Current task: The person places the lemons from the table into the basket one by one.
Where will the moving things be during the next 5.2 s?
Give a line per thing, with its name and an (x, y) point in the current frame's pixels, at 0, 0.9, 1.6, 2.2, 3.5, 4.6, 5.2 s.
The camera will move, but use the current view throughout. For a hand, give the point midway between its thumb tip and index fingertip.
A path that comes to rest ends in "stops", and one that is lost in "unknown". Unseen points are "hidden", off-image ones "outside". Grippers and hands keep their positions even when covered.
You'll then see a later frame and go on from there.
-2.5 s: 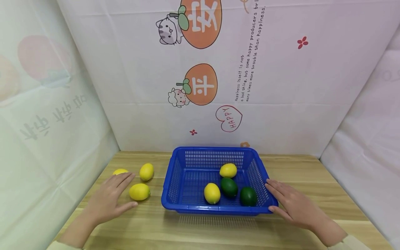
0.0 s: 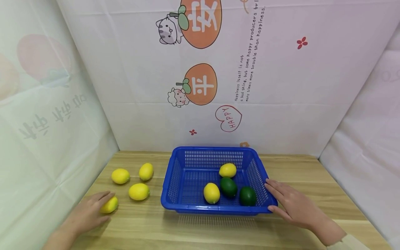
yellow lemon: (109, 205) (110, 204) (110, 203) (109, 203) (116, 190) (129, 181) (139, 174)
left hand: (116, 206) (119, 203) (118, 204) (118, 202) (126, 187) (138, 179) (147, 174)

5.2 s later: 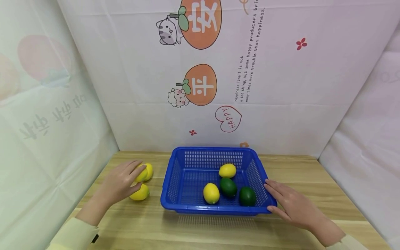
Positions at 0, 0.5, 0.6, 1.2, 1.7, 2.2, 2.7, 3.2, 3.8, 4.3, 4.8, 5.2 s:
yellow lemon: (139, 174) (147, 172) (149, 171) (163, 167) (174, 167) (184, 167) (187, 169) (187, 171) (189, 174) (200, 170) stops
left hand: (147, 174) (157, 170) (158, 171) (171, 168) (183, 169) (192, 170) (195, 171) (196, 173) (197, 176) (196, 173) (193, 172) (186, 168)

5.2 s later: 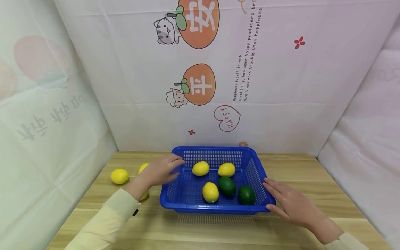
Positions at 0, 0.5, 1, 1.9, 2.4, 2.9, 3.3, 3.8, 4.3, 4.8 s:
left hand: (185, 168) (172, 167) (161, 171) (149, 188) (149, 192) (149, 193) (149, 193) (148, 193) (148, 192) (149, 186)

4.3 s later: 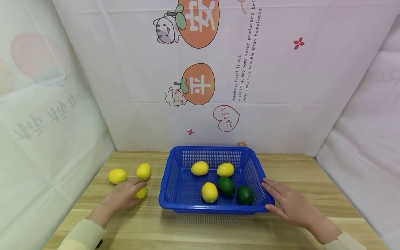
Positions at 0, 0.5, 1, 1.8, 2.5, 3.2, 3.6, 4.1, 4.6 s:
yellow lemon: (138, 192) (139, 186) (141, 177) (150, 169) (161, 165) (173, 163) (179, 165) (183, 167) (185, 168)
left hand: (147, 192) (147, 186) (148, 178) (159, 169) (171, 165) (182, 164) (188, 167) (192, 168) (194, 170)

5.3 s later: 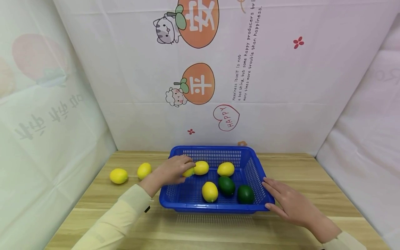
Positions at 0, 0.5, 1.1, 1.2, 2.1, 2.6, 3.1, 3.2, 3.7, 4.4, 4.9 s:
yellow lemon: (187, 171) (187, 173) (212, 178) (214, 179) stops
left hand: (195, 172) (195, 174) (195, 174) (195, 174) (188, 169) (180, 166) (173, 166) (171, 165) (155, 165) (136, 168) (128, 171)

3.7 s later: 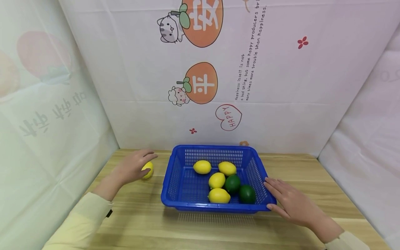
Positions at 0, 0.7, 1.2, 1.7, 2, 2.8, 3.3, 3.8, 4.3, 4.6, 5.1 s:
left hand: (158, 163) (138, 166) (130, 170) stops

